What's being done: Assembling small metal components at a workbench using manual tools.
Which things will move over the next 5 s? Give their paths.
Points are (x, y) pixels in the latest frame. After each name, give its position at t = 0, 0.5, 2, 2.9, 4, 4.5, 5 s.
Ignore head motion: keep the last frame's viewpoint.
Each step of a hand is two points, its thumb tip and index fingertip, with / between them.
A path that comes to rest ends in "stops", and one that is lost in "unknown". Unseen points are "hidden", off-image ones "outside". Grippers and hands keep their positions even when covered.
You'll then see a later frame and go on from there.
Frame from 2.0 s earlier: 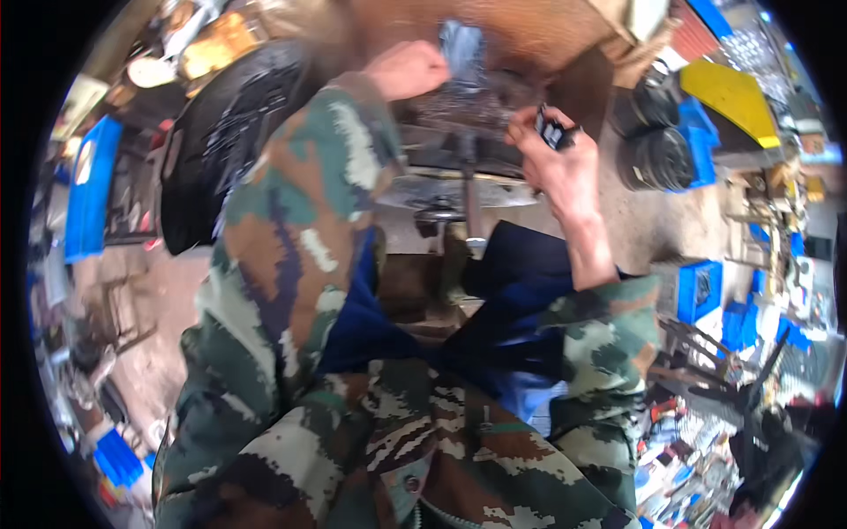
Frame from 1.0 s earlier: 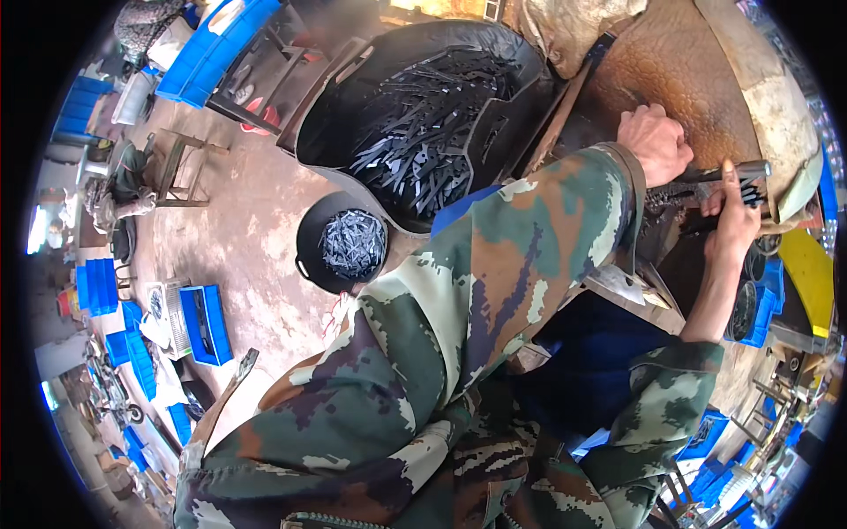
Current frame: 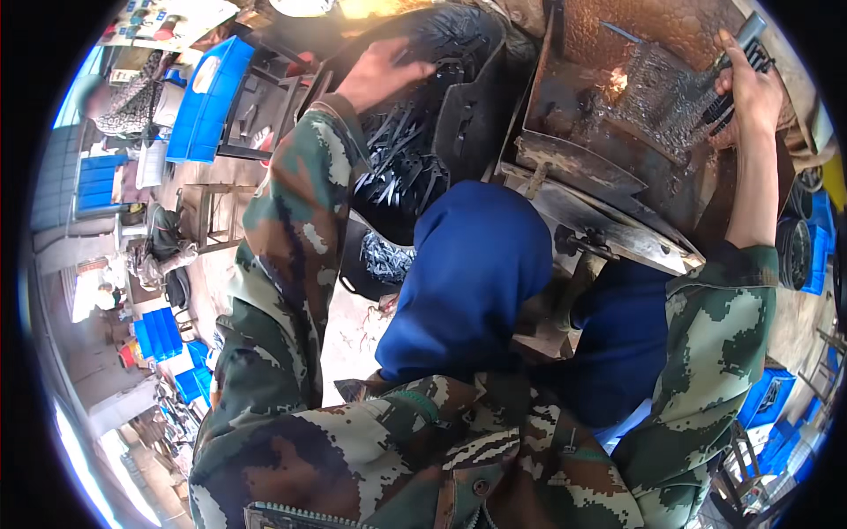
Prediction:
bundle of dark metal blades: (738, 82) (737, 87) (733, 88) (723, 89) (732, 93) (727, 103) (725, 113)
flat metal scissor blade: hidden (418, 97) hidden hidden (718, 76) (723, 94) (727, 104)
left hand: (426, 69)/(402, 40) (415, 116)/(401, 91) (362, 122)/(369, 117) outside (700, 83)/(700, 103) (701, 98)/(694, 106) (702, 107)/(693, 113)

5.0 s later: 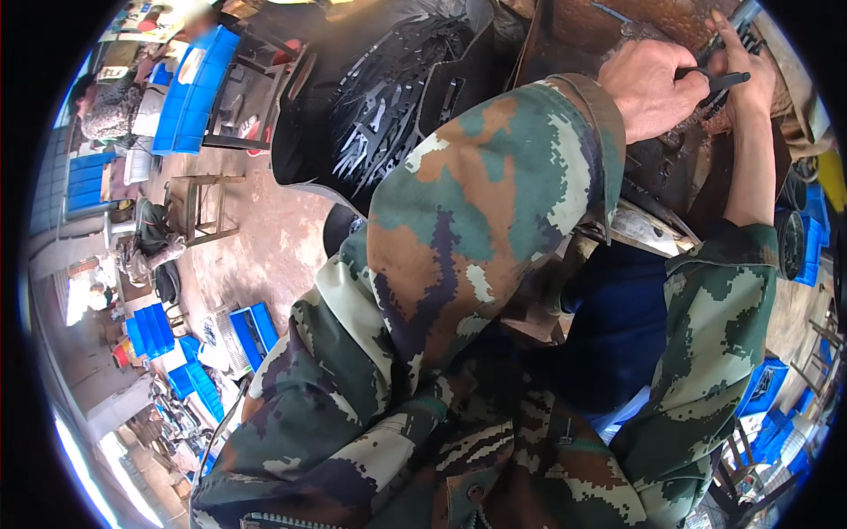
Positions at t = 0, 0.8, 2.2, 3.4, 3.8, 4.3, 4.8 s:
metal lever handle: (736, 24) (741, 30) hidden (710, 207) (633, 265) (652, 257) (652, 257)
bundle of dark metal blades: (719, 93) (724, 98) (726, 68) (700, 172) (630, 226) (718, 179) (727, 167)
flat metal scissor blade: (721, 81) (724, 81) (730, 82) (639, 23) (627, 80) (653, 67) (703, 122)
flat metal scissor blade: hidden hidden hidden hidden hidden (652, 57) (693, 72)
left hand: (696, 83)/(687, 89) (704, 93)/(698, 91) (708, 78)/(693, 76) (640, 33)/(641, 40) (611, 77)/(605, 67) (631, 73)/(623, 73) (688, 88)/(680, 106)
right hand: (719, 17)/(713, 21) (726, 30)/(730, 23) (710, 14)/(712, 32) (650, 181)/(661, 159) (640, 240)/(631, 205) (710, 128)/(706, 127) (724, 115)/(720, 124)

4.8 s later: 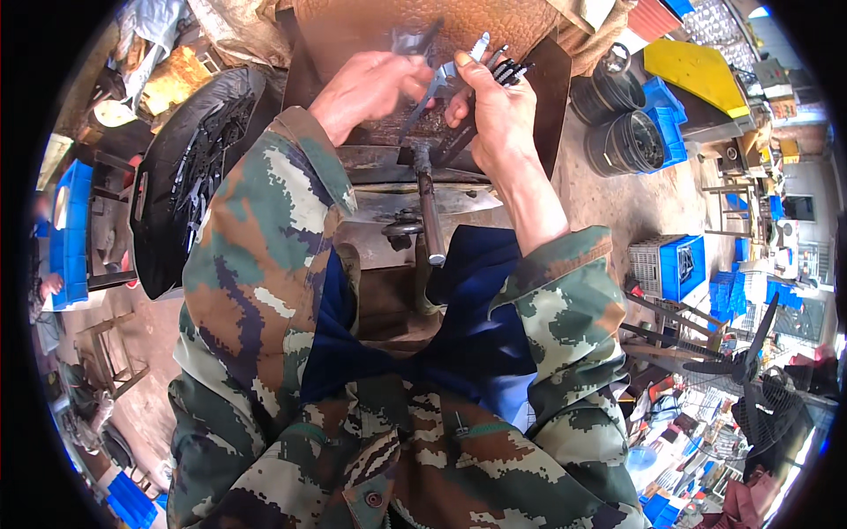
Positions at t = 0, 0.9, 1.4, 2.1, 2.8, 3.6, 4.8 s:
bundle of dark metal blades: (484, 101) (490, 120) (468, 127) (493, 137) (469, 106) (432, 170) (633, 317)
flat metal scissor blade: (443, 77) (468, 88) hidden hidden hidden hidden hidden
flat metal scissor blade: (423, 40) (408, 92) hidden hidden hidden hidden hidden
left hand: (417, 56)/(426, 76) (382, 98)/(395, 89) (356, 130)/(378, 120) (395, 223)/(388, 219) (380, 216)/(376, 216) (321, 153)/(389, 136) (723, 209)/(713, 257)
right hand: (460, 58)/(462, 68) (501, 60)/(492, 70) (484, 54)/(476, 59) (468, 95)/(483, 107) (461, 63)/(465, 64) (486, 89)/(469, 106) (591, 339)/(587, 320)

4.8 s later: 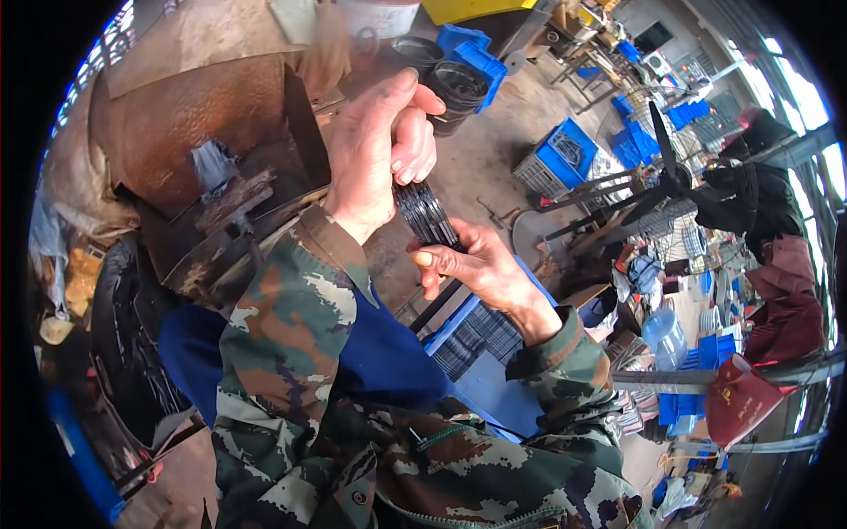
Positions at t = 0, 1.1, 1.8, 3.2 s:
bundle of dark metal blades: (423, 212) (503, 241) (498, 244) hidden
left hand: (396, 75)/(436, 110) (494, 251)/(482, 253) (488, 258)/(473, 257) (227, 208)/(244, 205)
right hand: (421, 256)/(417, 246) (488, 276)/(470, 268) (483, 284)/(462, 277) (570, 388)/(575, 396)

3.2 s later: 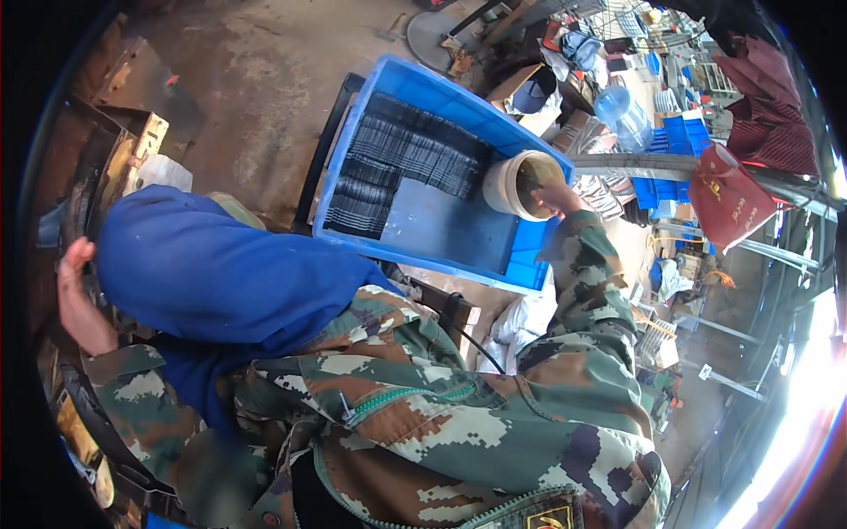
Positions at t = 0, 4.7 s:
right hand: (533, 194)/(541, 202) (428, 149)/(424, 149)

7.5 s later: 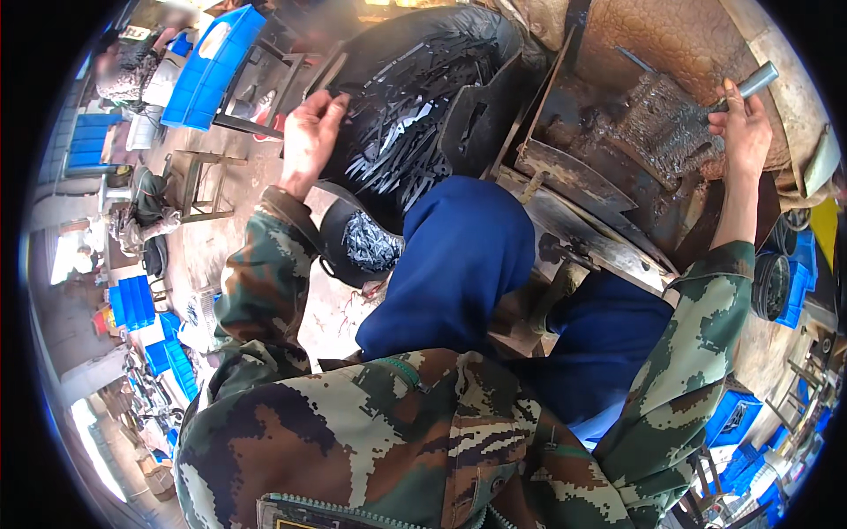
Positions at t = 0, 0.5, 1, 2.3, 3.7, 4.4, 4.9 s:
metal lever handle: (744, 89) (746, 89) (743, 82) (748, 78) (629, 283) stops
flat metal scissor blade: hidden hidden (408, 54) (705, 103) (698, 142) (706, 179) (704, 183)
flat metal scissor blade: hidden hidden hidden hidden (676, 108) (652, 86) (651, 140)
left hand: (345, 101)/(344, 114) (397, 108)/(391, 102) (406, 87)/(401, 78) (714, 102)/(723, 144) (680, 125)/(670, 132) (647, 94)/(644, 106) (629, 134)/(637, 134)
right hand: (727, 81)/(724, 87) (726, 80)/(722, 87) (722, 76)/(719, 85) (716, 80)/(718, 87) (715, 171)/(707, 155) (734, 181)/(729, 165) (736, 191)/(726, 168)

